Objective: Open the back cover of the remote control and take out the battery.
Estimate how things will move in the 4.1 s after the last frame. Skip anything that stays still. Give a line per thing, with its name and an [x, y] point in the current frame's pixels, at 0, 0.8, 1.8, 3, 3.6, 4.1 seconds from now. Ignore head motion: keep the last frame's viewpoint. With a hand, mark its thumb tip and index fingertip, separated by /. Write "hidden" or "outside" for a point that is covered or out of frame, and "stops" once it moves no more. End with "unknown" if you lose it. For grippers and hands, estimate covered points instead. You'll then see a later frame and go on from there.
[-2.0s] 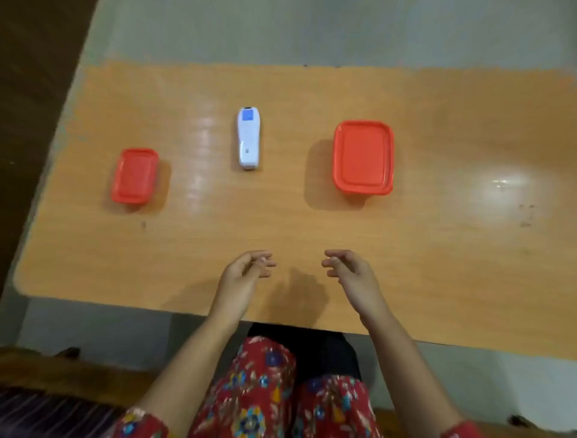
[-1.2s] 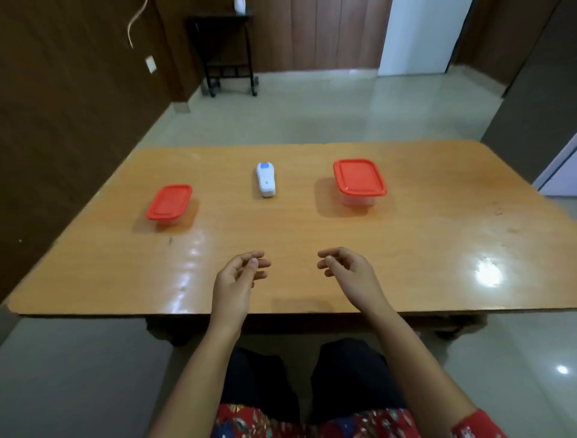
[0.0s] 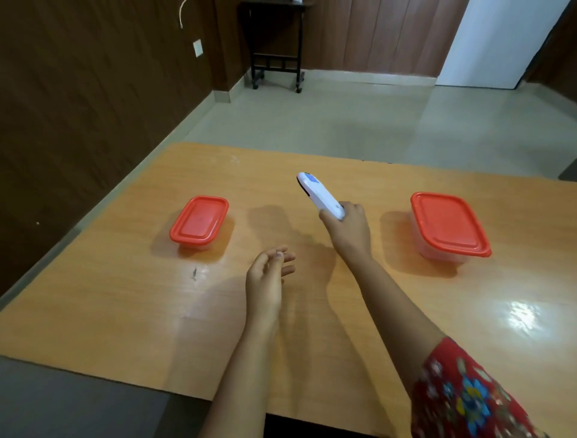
white remote control: [321, 196] [356, 300] [330, 336] [331, 267] [305, 264] [289, 265]
white battery cover: [333, 209] [392, 296] [318, 309] [370, 286] [338, 294] [419, 271]
left hand: [278, 254]/[288, 246] [340, 302]/[326, 291] [289, 253]/[316, 282] [306, 260]/[312, 258] [301, 260]/[299, 247] [283, 258]/[287, 249]
right hand: [324, 211]/[330, 213] [383, 303]/[379, 291] [316, 321]/[305, 322] [343, 285]/[353, 270] [317, 295]/[335, 276] [405, 276]/[429, 267]

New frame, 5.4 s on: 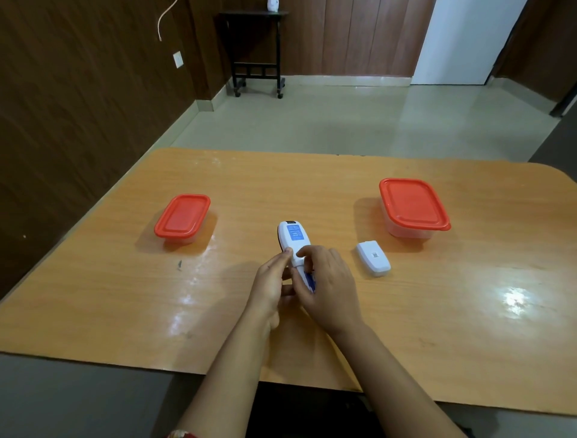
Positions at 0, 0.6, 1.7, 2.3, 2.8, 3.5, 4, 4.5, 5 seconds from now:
white remote control: [298, 254] [288, 255] [286, 254] [286, 250] [293, 260] [293, 258] [283, 256] [291, 258] [294, 259]
blue battery: hidden [298, 271] [355, 264] [364, 270] stops
blue battery: hidden [307, 275] [297, 272] [286, 273] [288, 283] [288, 280] [290, 273] [352, 260] [349, 267]
left hand: [292, 249]/[303, 249] [276, 243]/[286, 244] [273, 238]/[287, 240] [279, 233]/[290, 236] [290, 241]/[299, 247] [290, 241]/[303, 253] [277, 239]/[295, 244] [285, 248]/[296, 246] [288, 250]/[296, 243]
right hand: [297, 269]/[301, 259] [293, 269]/[296, 258] [341, 254]/[340, 244] [289, 287]/[294, 251] [286, 293]/[297, 272] [288, 292]/[299, 282] [295, 277]/[291, 271] [352, 261]/[352, 260] [332, 257]/[340, 252]

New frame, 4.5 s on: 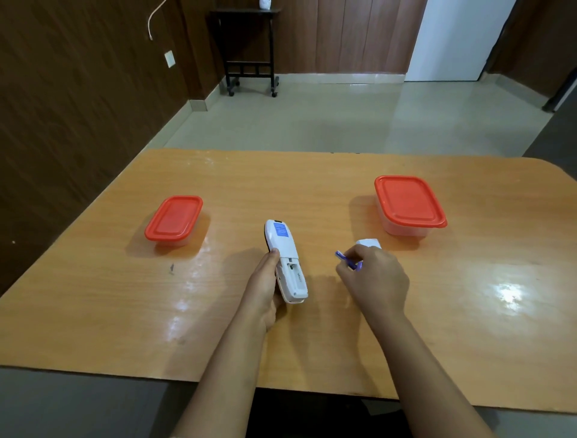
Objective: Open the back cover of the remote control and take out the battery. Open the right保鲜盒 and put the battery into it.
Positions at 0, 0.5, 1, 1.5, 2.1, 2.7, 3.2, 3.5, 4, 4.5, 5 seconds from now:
white remote control: [286, 260] [288, 260] [300, 251] [301, 260] stops
blue battery: [360, 270] [360, 270] [360, 270] [360, 270] [360, 270] [360, 270] [360, 270] [360, 270] [360, 270] [360, 270] [376, 261]
large clear food container: [406, 221] [406, 221] [406, 221] [406, 221] [435, 254] [449, 329] [450, 329] [456, 333] [476, 329] [463, 329] [463, 329]
large red lid: [409, 201] [409, 201] [409, 201] [409, 201] [438, 238] [443, 310] [440, 310] [452, 306] [511, 273] [504, 276] [504, 276]
left hand: [279, 249]/[290, 248] [282, 252]/[290, 245] [259, 244]/[254, 232] [269, 241]/[270, 229] [361, 286]/[351, 248] [444, 368]/[408, 276] [445, 367]/[398, 284] [447, 366]/[396, 288] [438, 369]/[375, 267] [315, 299]/[312, 269] [303, 295]/[301, 274]
right hand: [347, 261]/[347, 261] [327, 258]/[335, 253] [298, 272]/[308, 256] [421, 227]/[423, 229] [481, 253]/[474, 256] [471, 279]/[466, 276] [481, 269]/[477, 263] [508, 261]/[499, 254] [541, 296]/[533, 290] [426, 264]/[422, 251] [343, 257]/[349, 253]

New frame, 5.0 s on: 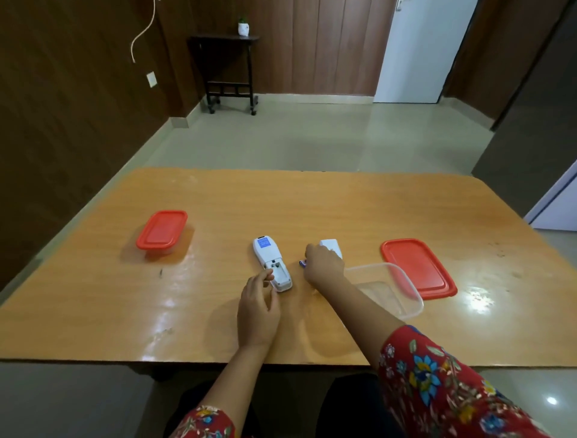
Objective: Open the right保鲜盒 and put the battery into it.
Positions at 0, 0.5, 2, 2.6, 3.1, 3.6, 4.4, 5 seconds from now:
blue battery: [332, 260] [344, 249] hidden hidden hidden hidden hidden hidden
blue battery: [303, 263] [338, 250] hidden hidden hidden hidden hidden hidden
large clear food container: [382, 292] [382, 292] [382, 292] [382, 292] [369, 299] [370, 300] [460, 192] [460, 186]
large red lid: [418, 267] [418, 267] [369, 291] [364, 286] [361, 288] [362, 288] [459, 186] [461, 177]
left hand: [272, 289]/[271, 271] [306, 301]/[297, 278] [318, 295]/[314, 274] [322, 291]/[318, 277] [324, 257]/[322, 276] [315, 264]/[319, 282] [441, 196]/[438, 188] [442, 189]/[434, 182]
right hand: [307, 258]/[312, 255] [339, 262]/[339, 254] [390, 322]/[352, 259] [374, 316]/[353, 252] [390, 256]/[384, 273] [413, 259]/[397, 277] [484, 196]/[481, 194] [482, 183]/[482, 185]

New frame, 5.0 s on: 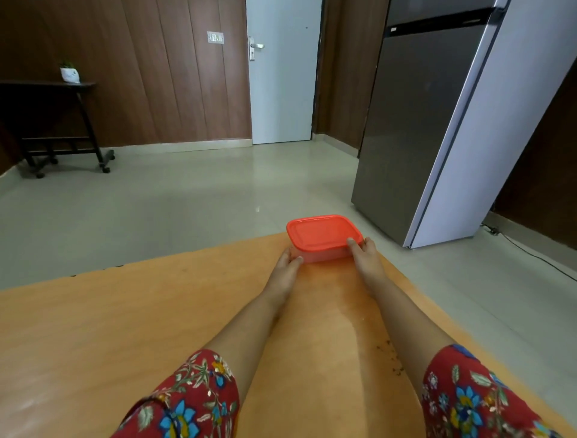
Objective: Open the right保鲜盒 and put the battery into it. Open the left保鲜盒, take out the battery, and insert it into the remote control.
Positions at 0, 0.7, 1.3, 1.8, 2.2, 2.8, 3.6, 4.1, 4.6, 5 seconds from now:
large clear food container: [325, 246] [300, 263] stops
large red lid: [325, 232] [309, 242] stops
right hand: [348, 239]/[350, 239] outside unknown

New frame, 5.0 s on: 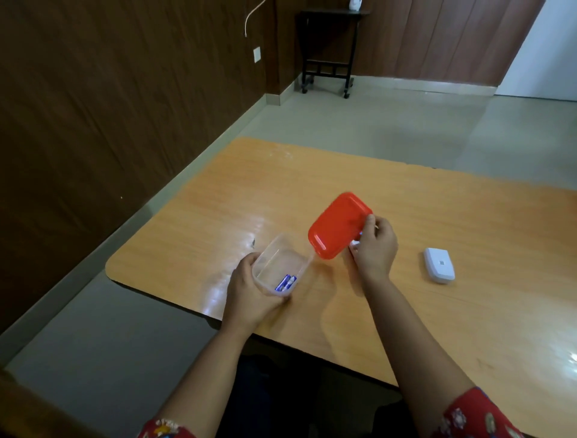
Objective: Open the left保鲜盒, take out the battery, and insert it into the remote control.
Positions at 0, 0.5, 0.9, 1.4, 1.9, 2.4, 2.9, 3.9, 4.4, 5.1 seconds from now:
white remote control: [370, 259] [370, 259] [370, 259] [370, 259] [370, 259] [363, 253] [335, 254] [334, 256] [345, 245] [345, 240]
small red lid: [341, 225] [296, 227] stops
blue battery: [283, 283] [279, 280] [281, 274] [334, 247] [350, 249] [366, 252] [381, 255] [411, 244] [399, 246] [384, 252]
left hand: [291, 295]/[264, 255] [290, 298]/[254, 246] [284, 289]/[253, 249] [304, 287]/[263, 235] [336, 260]/[343, 250] [347, 253]/[358, 256] [329, 243]/[339, 236] [331, 244]/[336, 234] [342, 237]/[358, 228] [338, 239]/[356, 230]
right hand: [372, 215]/[360, 223] [329, 237]/[328, 250] [275, 269]/[282, 266] [337, 245]/[335, 239] [393, 272]/[400, 274] [366, 273]/[377, 280] [378, 266]/[372, 248] [407, 244]/[403, 240] [402, 244]/[397, 222] [380, 254]/[382, 242]

